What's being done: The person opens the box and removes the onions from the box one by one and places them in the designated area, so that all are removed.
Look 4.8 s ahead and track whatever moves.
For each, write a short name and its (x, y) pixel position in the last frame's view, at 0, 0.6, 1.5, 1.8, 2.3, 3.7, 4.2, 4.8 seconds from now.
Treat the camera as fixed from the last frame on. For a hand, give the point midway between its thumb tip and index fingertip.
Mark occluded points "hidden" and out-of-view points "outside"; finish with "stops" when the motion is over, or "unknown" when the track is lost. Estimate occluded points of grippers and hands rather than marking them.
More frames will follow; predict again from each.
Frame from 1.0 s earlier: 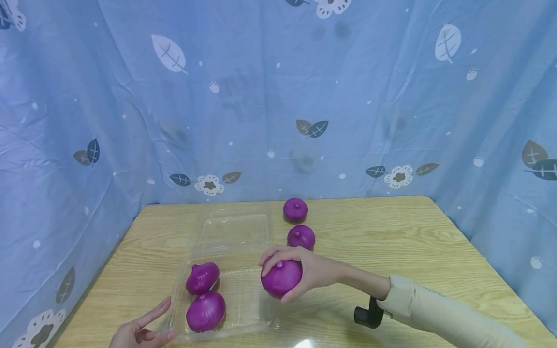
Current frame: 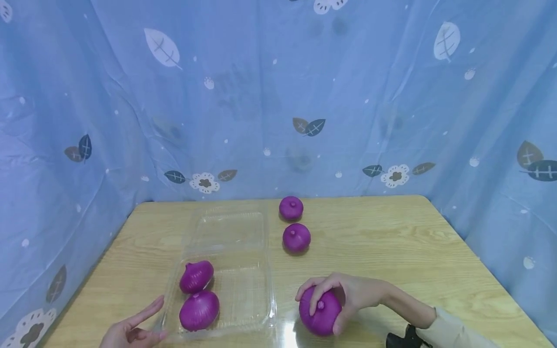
purple onion: (320, 310) (328, 268) (325, 223) (321, 208) stops
right hand: (327, 326) (330, 278) (324, 227) (320, 210) (314, 206) (322, 205) stops

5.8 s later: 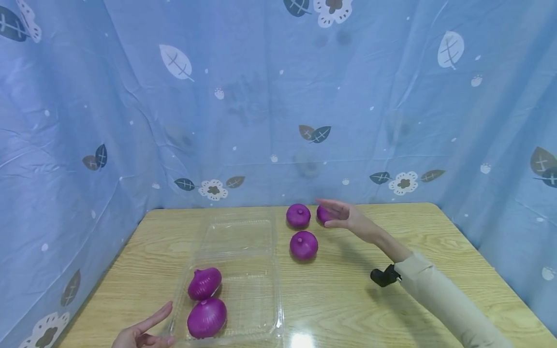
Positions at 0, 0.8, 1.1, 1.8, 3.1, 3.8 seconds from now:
purple onion: (205, 283) (205, 283) (205, 283) (203, 283) (243, 289) (248, 293)
right hand: (324, 214) (269, 273) (243, 288) (217, 275) (220, 262) (243, 302)

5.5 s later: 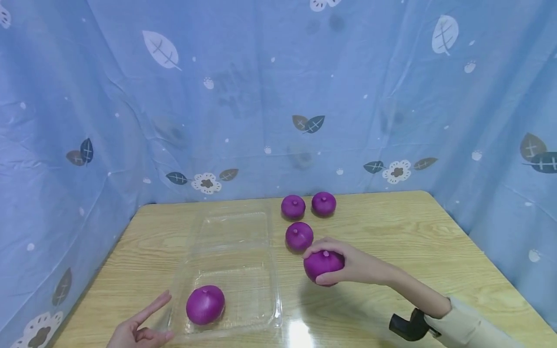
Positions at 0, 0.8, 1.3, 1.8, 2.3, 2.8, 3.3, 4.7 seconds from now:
purple onion: (325, 266) (356, 263) (358, 245) (354, 230) (348, 230) (344, 230) (338, 230) (335, 231)
right hand: (312, 270) (351, 269) (353, 251) (349, 235) (344, 233) (340, 233) (334, 231) (331, 232)

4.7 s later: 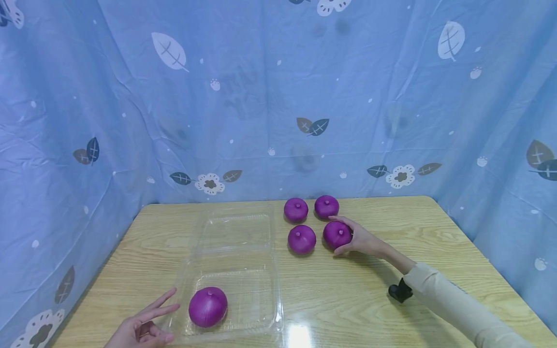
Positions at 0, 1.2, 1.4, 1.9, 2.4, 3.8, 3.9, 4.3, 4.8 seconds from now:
purple onion: (208, 306) (208, 306) (208, 306) (208, 306) (208, 306) (242, 302) (245, 303) (248, 308) (248, 293)
right hand: (334, 236) (337, 237) (339, 236) (347, 228) (305, 245) (215, 307) (229, 305) (247, 312) (242, 304)

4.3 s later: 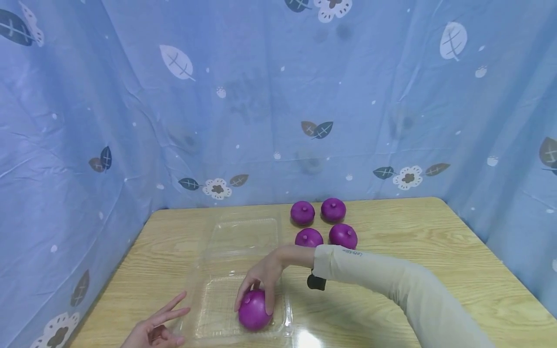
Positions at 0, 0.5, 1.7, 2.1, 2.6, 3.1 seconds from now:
purple onion: (256, 310) (255, 295) (325, 316) (321, 302) (319, 287) hidden
right hand: (254, 315) (249, 306) (324, 327) (319, 312) (315, 292) unknown

